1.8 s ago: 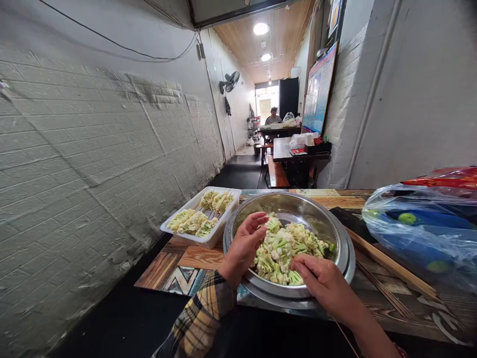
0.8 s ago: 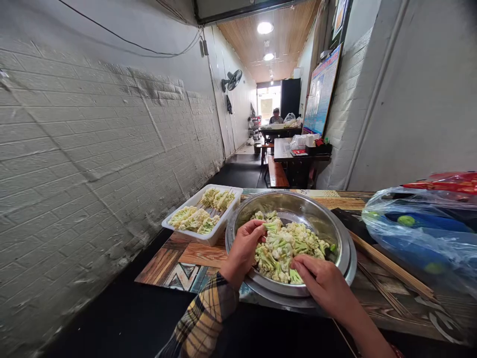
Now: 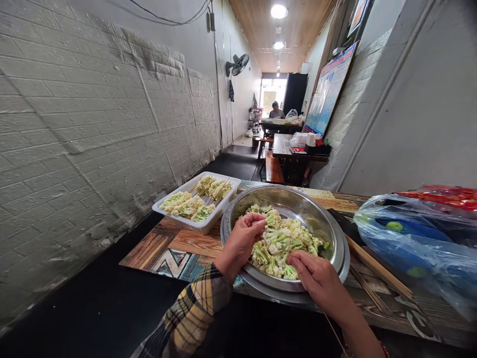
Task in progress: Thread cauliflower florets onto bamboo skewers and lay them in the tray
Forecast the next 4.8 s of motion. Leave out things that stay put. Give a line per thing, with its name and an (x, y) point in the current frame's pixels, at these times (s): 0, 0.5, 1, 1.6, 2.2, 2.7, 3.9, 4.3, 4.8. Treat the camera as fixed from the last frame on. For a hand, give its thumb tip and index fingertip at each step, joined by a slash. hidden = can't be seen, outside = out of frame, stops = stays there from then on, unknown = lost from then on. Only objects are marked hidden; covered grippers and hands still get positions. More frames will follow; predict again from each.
right hand: (293, 259)/(291, 273) (292, 260)/(286, 269) stops

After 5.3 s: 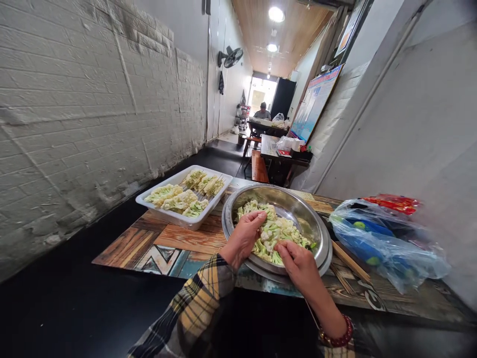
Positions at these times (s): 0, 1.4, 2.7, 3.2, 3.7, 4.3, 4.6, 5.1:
bamboo skewer loaded with cauliflower: (271, 235) (271, 236) (286, 219) (291, 219) (287, 219) (283, 219) stops
left hand: (270, 214)/(271, 216) (272, 215)/(271, 216) (297, 228)/(284, 222) (302, 229)/(288, 222) (297, 227)/(281, 216) (293, 224)/(277, 211) (296, 226)/(287, 216) (288, 219)/(272, 205)
right hand: (279, 246)/(275, 254) (280, 248)/(274, 255) (295, 247)/(283, 246) (299, 248)/(287, 247) (297, 248)/(285, 249) (294, 250)/(283, 252) (295, 249)/(284, 253) (294, 250)/(284, 256)

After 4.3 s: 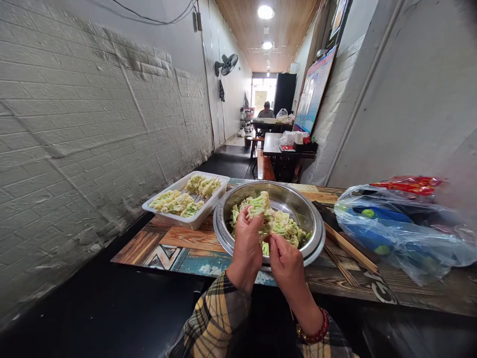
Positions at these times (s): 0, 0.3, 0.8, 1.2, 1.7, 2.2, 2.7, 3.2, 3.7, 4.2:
left hand: (265, 215)/(254, 205) (268, 217)/(262, 208) (260, 211)/(250, 200) (262, 213)/(254, 201) (261, 218)/(256, 210) (251, 206)/(253, 214) (255, 209)/(257, 215) (253, 205)/(257, 210) (259, 209)/(260, 215) (259, 211)/(260, 216)
right hand: (272, 240)/(264, 244) (272, 240)/(265, 245) (271, 241)/(264, 247) (272, 242)/(264, 246) (270, 243)/(264, 252) (268, 245)/(261, 251) (269, 244)/(263, 252) (270, 243)/(264, 252) (269, 237)/(269, 255) (266, 235)/(268, 254)

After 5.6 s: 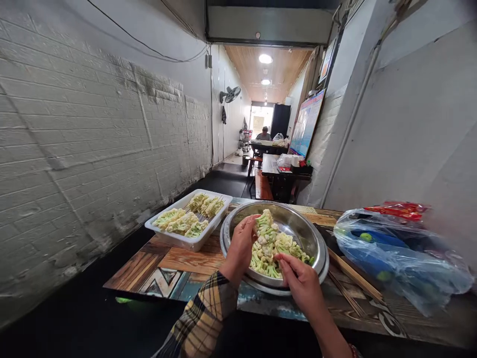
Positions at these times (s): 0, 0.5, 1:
bamboo skewer loaded with cauliflower: (267, 234) (276, 231) (283, 227)
right hand: (282, 261)/(273, 257) (287, 262)/(279, 257) (288, 256)/(282, 253)

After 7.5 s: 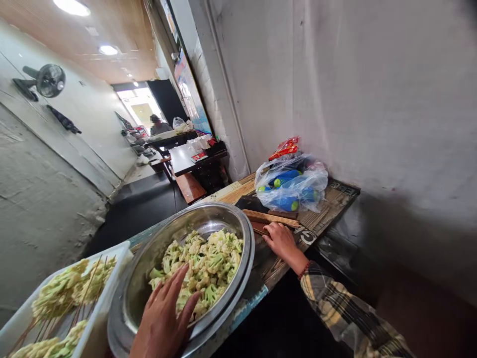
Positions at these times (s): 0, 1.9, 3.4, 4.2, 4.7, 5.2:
small bunch of bamboo skewers: (262, 230) (191, 272) (270, 249) (272, 254) stops
left hand: (195, 294)/(189, 266) (172, 328)/(177, 332) (160, 307)/(164, 318) (167, 311)/(175, 310) (202, 288)/(204, 275) (211, 276)/(218, 268)

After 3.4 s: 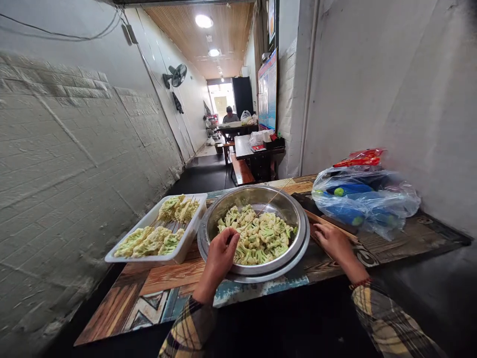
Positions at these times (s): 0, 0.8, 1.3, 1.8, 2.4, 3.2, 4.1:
single bamboo skewer: hidden hidden (298, 255) (304, 257) (301, 258) (282, 282) (287, 279)
green-stemmed cauliflower floret: hidden hidden hidden hidden (256, 216) (244, 231) (241, 229)
left hand: (239, 234)/(238, 243) (244, 238)/(246, 242) (263, 239)/(264, 232) (266, 237)/(271, 235) (261, 218)/(262, 217) (244, 233)/(244, 224) (242, 227)/(245, 221)
right hand: (318, 231)/(314, 226) (271, 240)/(266, 243) (287, 222)/(279, 224) (289, 222)/(281, 222) (288, 223)/(280, 224) (267, 251)/(257, 236) (264, 253)/(250, 239)

